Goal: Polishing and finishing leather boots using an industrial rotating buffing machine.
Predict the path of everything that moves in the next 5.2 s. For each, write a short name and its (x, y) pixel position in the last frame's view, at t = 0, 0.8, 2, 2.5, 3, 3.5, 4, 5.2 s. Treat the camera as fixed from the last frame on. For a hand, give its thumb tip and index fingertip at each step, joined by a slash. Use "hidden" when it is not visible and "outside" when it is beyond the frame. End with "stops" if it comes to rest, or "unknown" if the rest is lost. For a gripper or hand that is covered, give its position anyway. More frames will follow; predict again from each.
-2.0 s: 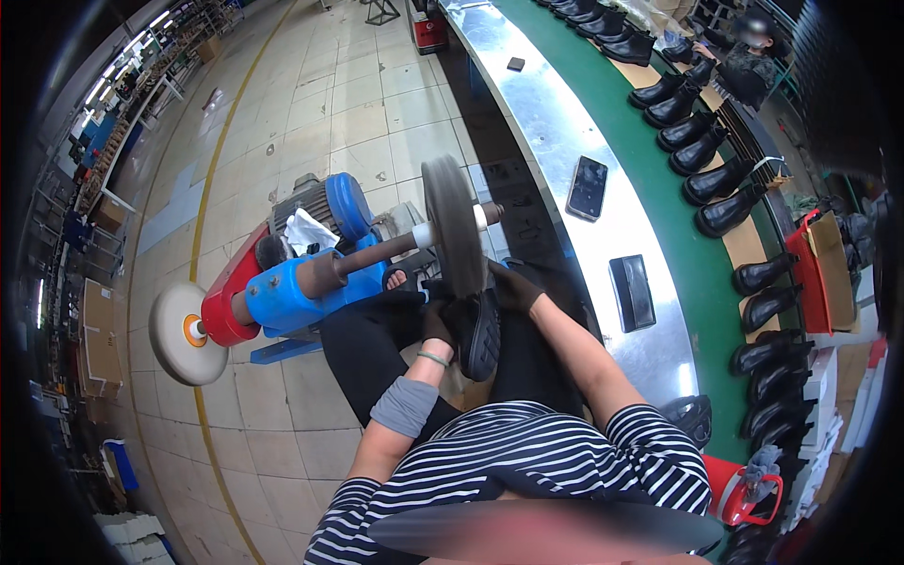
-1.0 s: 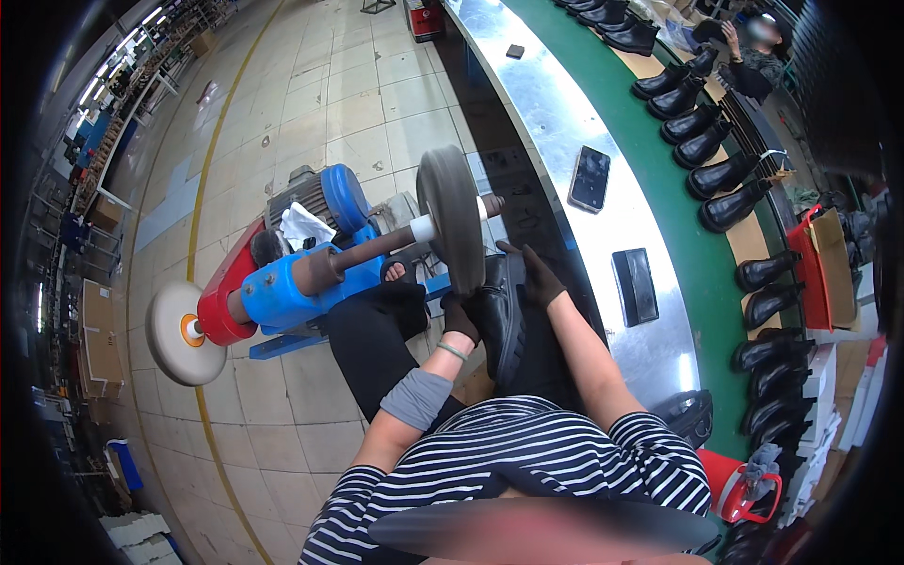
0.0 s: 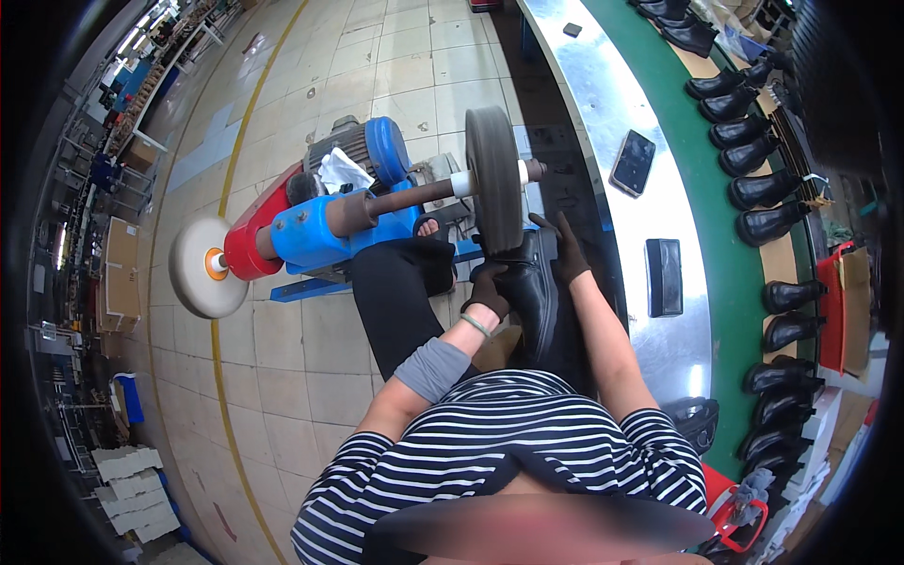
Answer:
black leather ankle boot: (531, 297) (544, 283) (504, 276) (560, 280) (636, 254) (803, 265) (794, 279) (794, 279)
black leather ankle boot: (770, 223) (770, 223) (770, 223) (770, 223) (770, 223) (770, 223) (771, 231) (542, 287)
left hand: (503, 266)/(512, 262) (532, 267)/(542, 258) (464, 246)/(479, 238) (502, 241)/(520, 233) (521, 249)/(558, 247) (551, 276)/(563, 274) (533, 271)/(535, 278) (524, 247)/(540, 246)
right hand: (563, 217)/(530, 217) (518, 280)/(521, 246) (535, 277)/(530, 255) (570, 304)/(598, 276) (606, 319)/(611, 277) (769, 290)/(759, 265) (756, 243)/(744, 235) (548, 219)/(540, 219)

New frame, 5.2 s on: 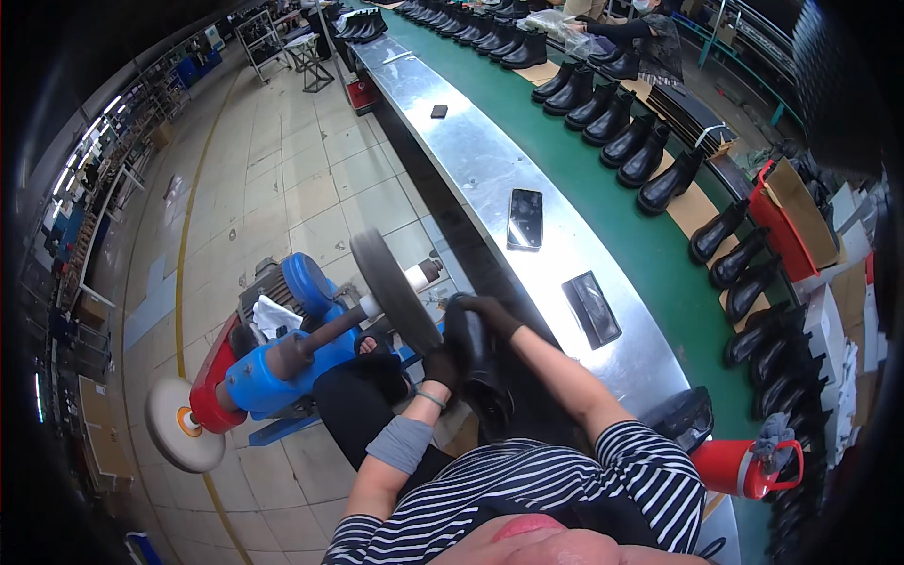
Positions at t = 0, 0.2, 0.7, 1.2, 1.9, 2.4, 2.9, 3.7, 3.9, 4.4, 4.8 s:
black leather ankle boot: (477, 364) (454, 371) (460, 370) (461, 386) (451, 380) (482, 359) (474, 354) (447, 401) (462, 396) (472, 389) (454, 376)
left hand: (451, 334)/(465, 328) (423, 339)/(438, 333) (431, 351)/(436, 343) (429, 370)/(440, 360) (413, 349)/(424, 336) (455, 341)/(466, 335) (462, 343)/(449, 316) (438, 352)/(430, 342) (444, 345)/(439, 339) (422, 384)/(445, 374) (431, 369)/(449, 360)
right hand: (461, 303)/(456, 305) (442, 303)/(424, 310) (456, 297)/(430, 305) (440, 304)/(419, 319) (435, 307)/(414, 321) (493, 397)/(487, 358) (494, 390)/(485, 345) (481, 435)/(445, 382) (501, 443)/(469, 384) (541, 358)/(518, 336) (491, 345)/(480, 347)

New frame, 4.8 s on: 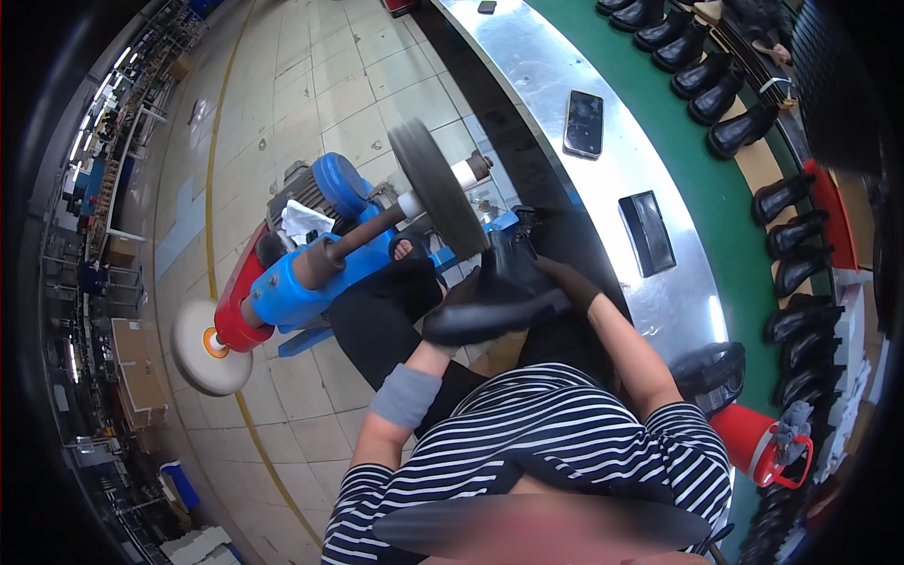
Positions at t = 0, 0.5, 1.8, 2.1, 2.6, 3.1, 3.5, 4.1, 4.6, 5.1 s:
black leather ankle boot: (497, 294) (477, 293) (522, 285) (531, 271) (536, 272) (527, 272) (509, 266) (511, 285) (476, 308) (760, 183)
left hand: (472, 282)/(491, 274) (450, 276)/(480, 271) (500, 272)/(508, 270) (491, 267)/(499, 262) (494, 251)/(509, 242) (480, 245)/(496, 234) (453, 247)/(462, 234) (451, 255)/(466, 246) (413, 289)/(429, 261) (463, 286)/(489, 264)
right hand: (537, 261)/(525, 262) (499, 229)/(490, 236) (527, 238)/(527, 214) (526, 244)/(530, 192) (508, 308)/(488, 277) (538, 290)/(538, 253) (515, 278)/(500, 247) (536, 305)/(526, 276) (520, 326)/(515, 280) (766, 216)/(754, 192)

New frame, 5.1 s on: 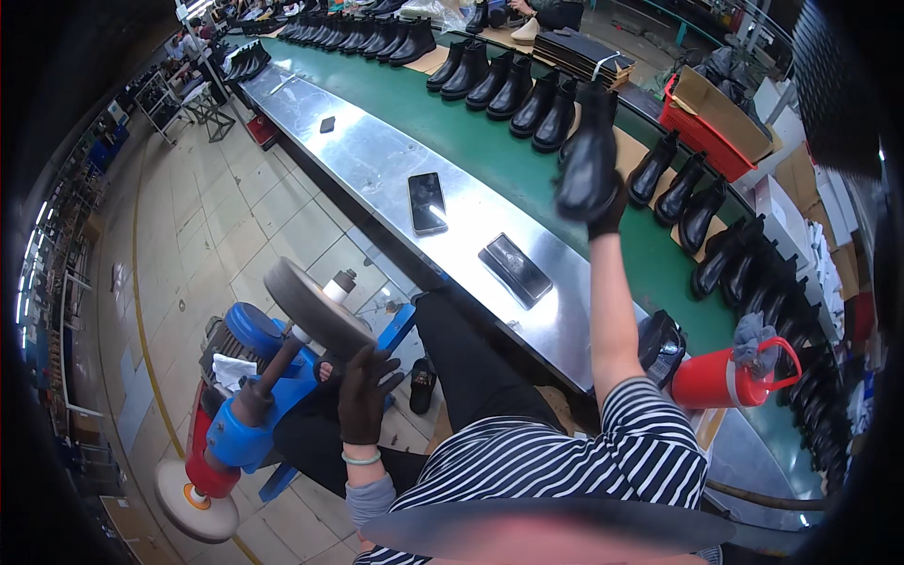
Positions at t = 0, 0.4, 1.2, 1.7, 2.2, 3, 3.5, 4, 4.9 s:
black leather ankle boot: (589, 158) (613, 158) stops
black leather ankle boot: (569, 148) (569, 148) (584, 126) (447, 257) (395, 372) (403, 374) (409, 369) (400, 384) (419, 353)
left hand: (351, 372)/(368, 348) (394, 367)/(404, 359) (407, 356)/(416, 355) (398, 340)/(410, 331) (388, 348)/(384, 340) (376, 352)/(377, 346) (371, 354)/(382, 341) (370, 344)/(385, 335) (376, 345)/(380, 334)
right hand: (610, 182)/(590, 168) (570, 183)/(560, 184) (587, 163)/(583, 153) (486, 187)/(471, 186) (373, 298)/(359, 313) (377, 293)/(360, 312) (382, 282)/(359, 306) (362, 288)/(352, 303) (430, 397)/(414, 346)

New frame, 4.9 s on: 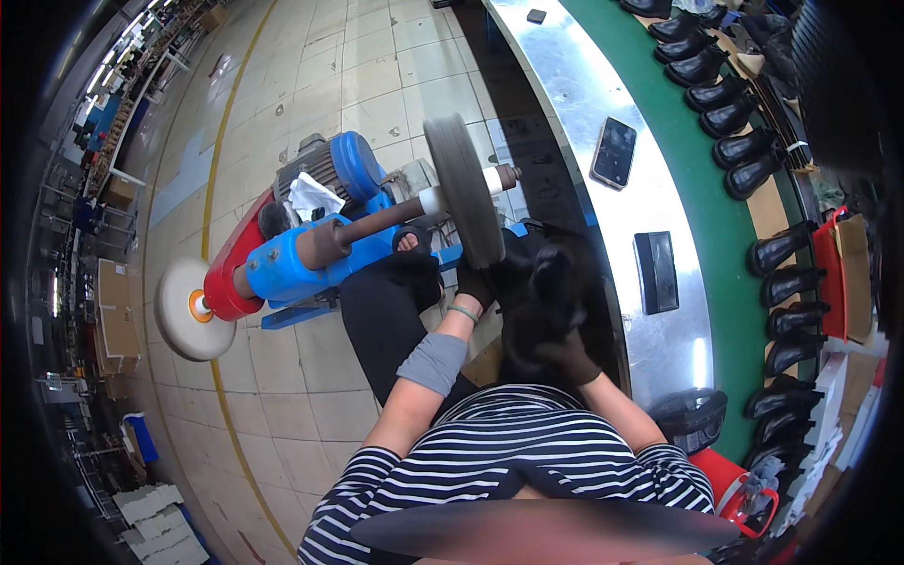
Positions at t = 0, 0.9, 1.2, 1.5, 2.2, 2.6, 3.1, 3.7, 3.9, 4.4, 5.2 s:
black leather ankle boot: (537, 299) (485, 298) (512, 299) (536, 307) (496, 279) (473, 287) (494, 298) (503, 304) (522, 301) (547, 290) (516, 281)
left hand: (479, 254)/(488, 245) (446, 255)/(467, 246) (452, 250)/(468, 240) (493, 284)/(488, 273) (445, 288)/(468, 277) (437, 269)/(460, 259) (465, 271)/(476, 269) (479, 299)/(488, 292) (485, 285)/(495, 281) (505, 271)/(511, 263) (489, 258)/(492, 242)
right hand: (522, 350)/(539, 291) (524, 350)/(490, 274) (536, 354)/(514, 277) (580, 359)/(569, 289) (532, 254)/(518, 259) (501, 243)/(493, 251) (517, 219)/(499, 224) (505, 230)/(492, 218) (521, 238)/(508, 221) (547, 259)/(559, 201) (540, 300)/(540, 273)

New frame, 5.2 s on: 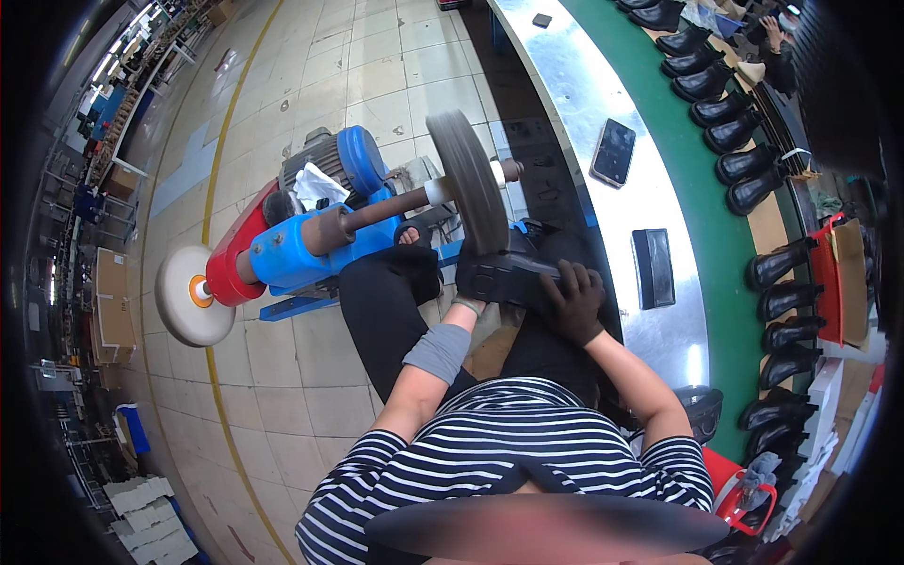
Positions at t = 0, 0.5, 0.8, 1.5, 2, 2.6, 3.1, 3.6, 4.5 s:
black leather ankle boot: (520, 280) (480, 284) (526, 287) (804, 218) (796, 232) stops
black rectangular polishing wax block: (653, 268) (653, 268) (653, 268) (653, 268) (669, 254) (602, 221) (495, 261) (506, 258) (638, 250)
left hand: (491, 259)/(496, 244) (444, 246)/(424, 228) (455, 243)/(474, 233) (557, 295)/(574, 287) (532, 296)/(542, 286) (515, 304)/(531, 286) (505, 292)/(503, 269) (518, 282)/(511, 254) (512, 297)/(512, 285)
right hand: (542, 301)/(544, 273) (520, 294)/(516, 268) (555, 301)/(588, 270) (789, 251)/(778, 226) (649, 250)/(686, 238) (583, 223)/(591, 215) (481, 278)/(505, 253) (487, 271)/(517, 244) (725, 212)/(716, 212)

